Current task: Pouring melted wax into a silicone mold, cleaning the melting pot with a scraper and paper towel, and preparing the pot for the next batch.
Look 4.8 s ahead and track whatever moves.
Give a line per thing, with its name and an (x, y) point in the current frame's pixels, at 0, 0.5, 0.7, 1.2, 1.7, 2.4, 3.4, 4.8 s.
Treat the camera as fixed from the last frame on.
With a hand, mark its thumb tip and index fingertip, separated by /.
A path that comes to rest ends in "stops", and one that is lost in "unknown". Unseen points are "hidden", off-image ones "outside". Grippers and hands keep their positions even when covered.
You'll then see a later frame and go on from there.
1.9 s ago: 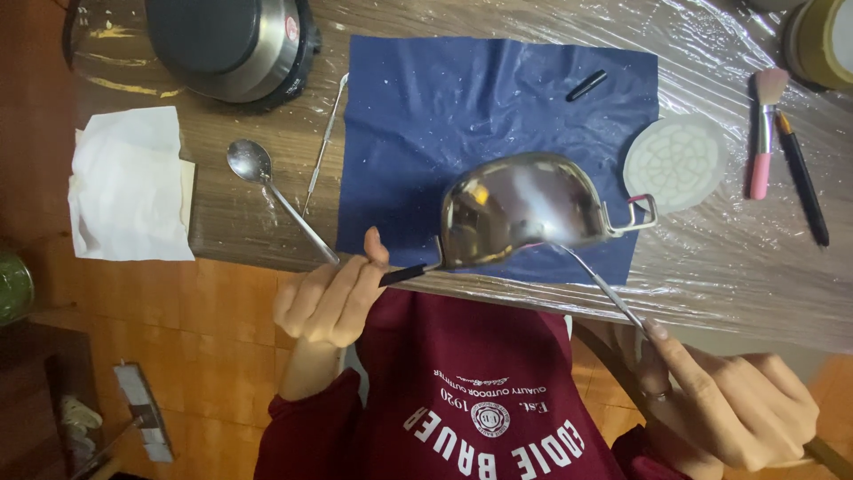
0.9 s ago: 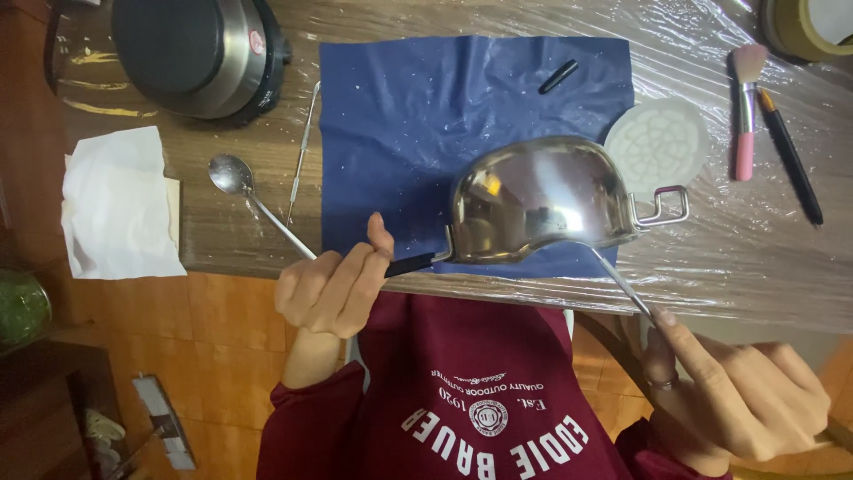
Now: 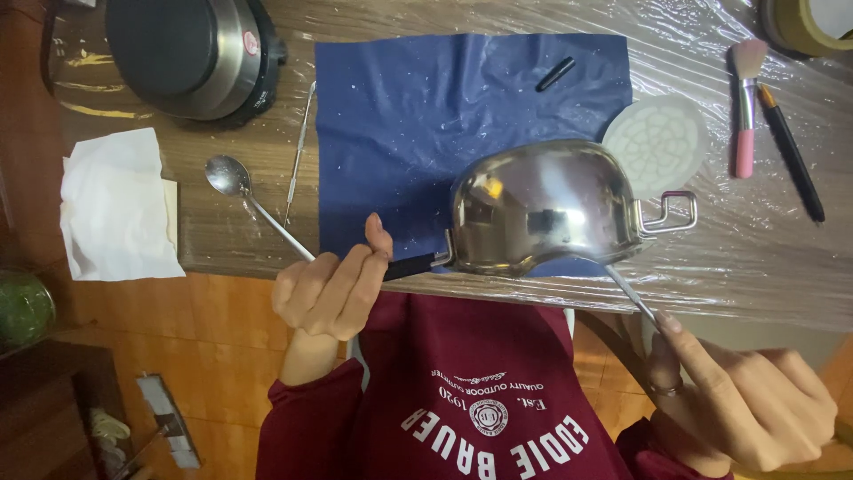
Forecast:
stainless steel melting pot with black handle: (544, 205) (537, 182) (524, 165) (519, 139) (522, 137) (521, 141) (493, 212) (494, 222)
thin metal scraper: (633, 296) (616, 274) (612, 269) (607, 262) (604, 262) (606, 263) (610, 290) (610, 295)
left hand: (370, 219)/(374, 255) (371, 211)/(376, 252) (363, 201)/(370, 233) (348, 182)/(359, 216) (350, 178)/(357, 218) (350, 181)/(360, 213) (338, 235)/(347, 263) (328, 241)/(344, 275)
right hand: (693, 339)/(672, 328) (684, 342)/(674, 325) (704, 330)/(674, 320) (679, 324)/(667, 311) (687, 314)/(666, 313) (701, 324)/(666, 313) (674, 332)/(656, 323) (686, 334)/(651, 323)

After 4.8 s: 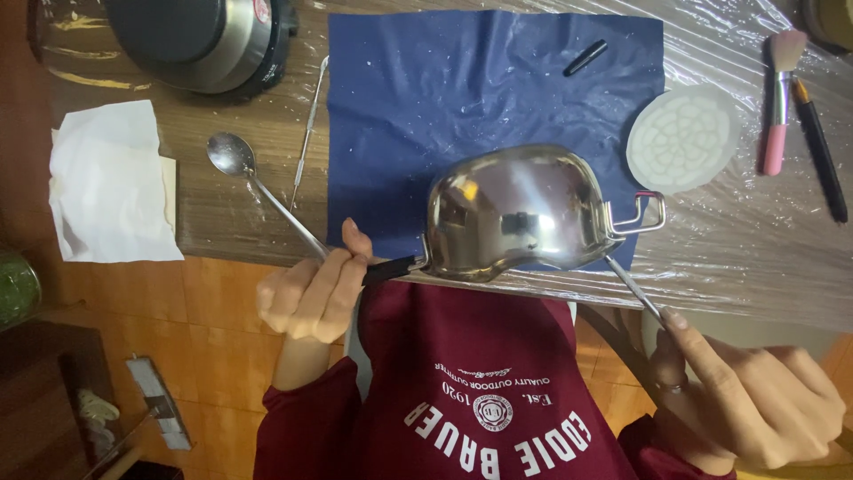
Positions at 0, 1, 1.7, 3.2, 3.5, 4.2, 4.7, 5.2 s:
stainless steel melting pot with black handle: (516, 211) (484, 195) (440, 226) (492, 179) (484, 173) (503, 161) (495, 154) (484, 155)
thin metal scraper: (637, 291) (846, 251) hidden (640, 364) stops
white paper towel: (113, 183) (113, 183) (113, 183) outside (604, 95) (531, 130) (497, 146) (487, 154)
left hand: (341, 226)/(356, 262) (347, 226)/(356, 242) (321, 259)/(344, 236) (389, 230)/(342, 224) (401, 214)/(358, 216) (403, 213)/(370, 218) (394, 220)/(367, 219) (381, 223)/(358, 229)
right hand: (713, 332)/(677, 321) (773, 327)/(806, 240) (635, 257)/(657, 260) outside (669, 222)/(628, 200) (526, 135)/(521, 136) (534, 150)/(522, 150) (520, 150)/(514, 151)

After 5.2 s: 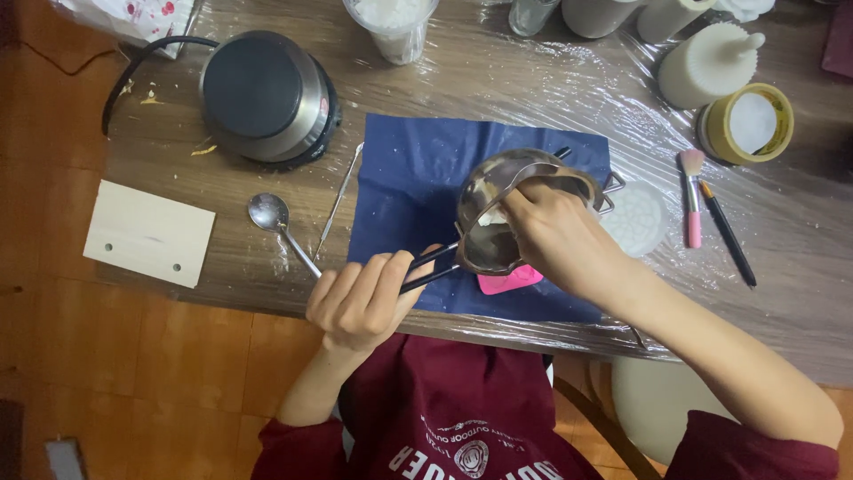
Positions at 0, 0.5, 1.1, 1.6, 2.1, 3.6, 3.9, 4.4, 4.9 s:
white paper towel: (493, 217) (492, 223) (489, 228) (491, 231) stops
left hand: (431, 256)/(404, 263) (433, 250)/(400, 267) (436, 244)/(403, 265) (428, 244)/(405, 262) (420, 240)/(403, 262) (443, 263)/(409, 265) (443, 260)/(405, 263) (444, 266)/(404, 262) (444, 258)/(405, 259)
right hand: (519, 216)/(514, 217) (514, 221)/(515, 225) (531, 223)/(507, 220) (522, 234)/(507, 227) (514, 237)/(503, 228) (542, 249)/(502, 220) stops

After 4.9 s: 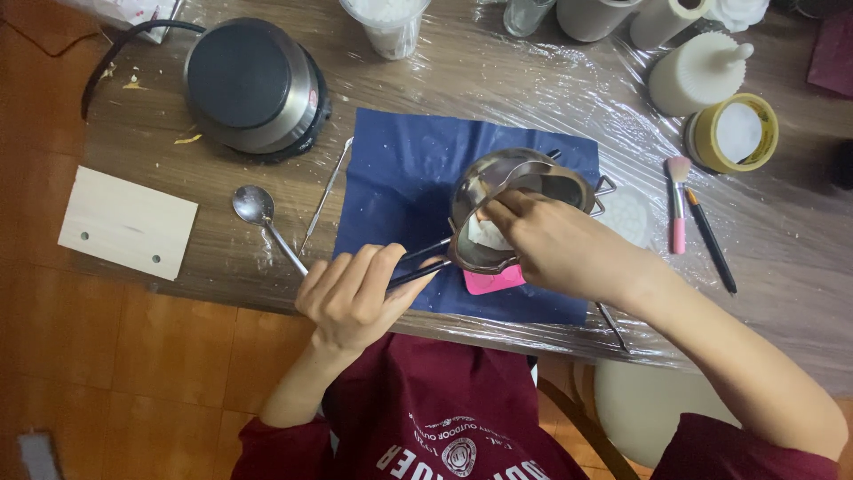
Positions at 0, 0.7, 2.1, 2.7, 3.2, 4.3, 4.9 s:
stainless steel melting pot with black handle: (504, 207) (499, 209) (500, 190) (488, 184) (478, 183) stops
white paper towel: (486, 233) (480, 233) (487, 213) (481, 237) (657, 252) (621, 263) (587, 236)
left hand: (435, 256)/(395, 255) (436, 264)/(394, 256) (421, 246)/(377, 242) (413, 244)/(366, 246) (408, 247)/(350, 253) (408, 247)/(349, 252) (411, 256)/(350, 258)
right hand: (532, 245)/(490, 214) (527, 249)/(493, 226) (511, 248)/(490, 241) (493, 248)/(493, 261) (664, 251)/(692, 222) (631, 253)/(632, 233) (611, 262)/(624, 227)

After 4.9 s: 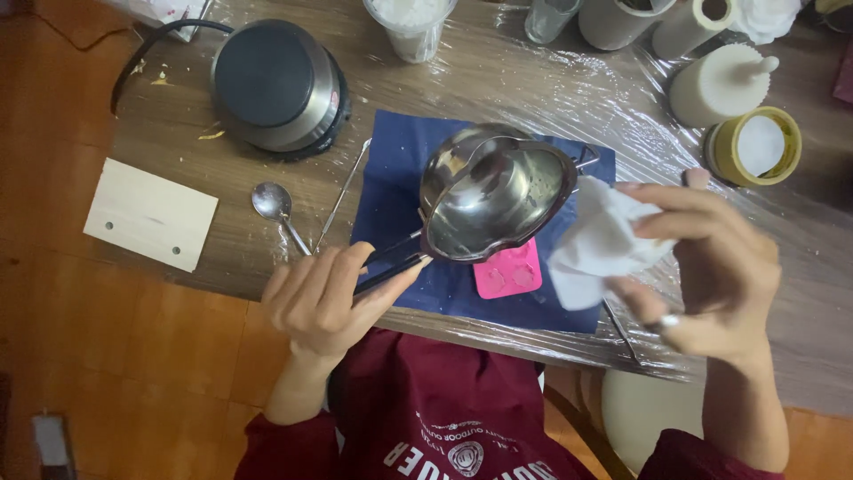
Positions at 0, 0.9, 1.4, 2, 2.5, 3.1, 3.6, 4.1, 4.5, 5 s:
stainless steel melting pot with black handle: (496, 192) (503, 196) (501, 195) (508, 198) (510, 201) (513, 205) (515, 205) (511, 201) (508, 204) (490, 185)
white paper towel: (602, 243) (486, 251) (523, 210) (465, 235) (471, 237) (477, 239) (479, 235) (480, 249) (488, 264) (527, 319)
left hand: (424, 256)/(365, 256) (425, 265)/(371, 266) (429, 263)/(373, 265) (429, 268)/(381, 272) (442, 276)/(385, 276) (441, 266)/(392, 272) (437, 268)/(387, 264) (434, 264)/(383, 264) (431, 263)/(383, 256) (422, 246)/(360, 241)
right hand: (627, 270)/(641, 236) (514, 265)/(493, 264) (544, 245)/(526, 233) (502, 239)/(484, 239) (516, 195)/(522, 210) (524, 244)/(507, 239) (544, 267)/(507, 258) (535, 262)/(517, 266) (515, 262)/(533, 275) (548, 328)/(563, 315)

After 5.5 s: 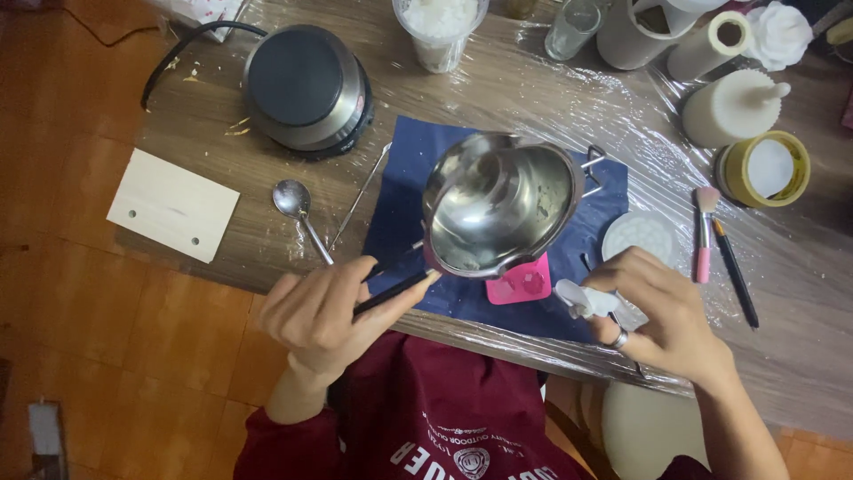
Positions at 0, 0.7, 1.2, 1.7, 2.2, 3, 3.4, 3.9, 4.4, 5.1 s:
stainless steel melting pot with black handle: (501, 205) (467, 205) (201, 187) (145, 197) (149, 202) stops
white paper towel: (590, 301) (600, 294) (632, 278) (624, 278) (614, 284) (562, 286) (497, 317) (177, 112) (230, 75) (230, 75)
left hand: (434, 268)/(367, 274) (407, 269)/(338, 273) (194, 276)/(152, 309) (145, 265)/(123, 297) (143, 267)/(130, 293) (283, 298)/(263, 278) (489, 324)/(496, 306) (175, 114)/(158, 82) (279, 84)/(260, 100) (549, 408)/(567, 350)
right hand: (592, 323)/(586, 298) (593, 314)/(589, 285) (622, 309)/(644, 261) (612, 294)/(633, 258) (620, 308)/(612, 274) (565, 304)/(565, 291) (518, 355)/(525, 322) (565, 360)/(560, 347) (608, 368)/(613, 369) (593, 370)/(624, 278)

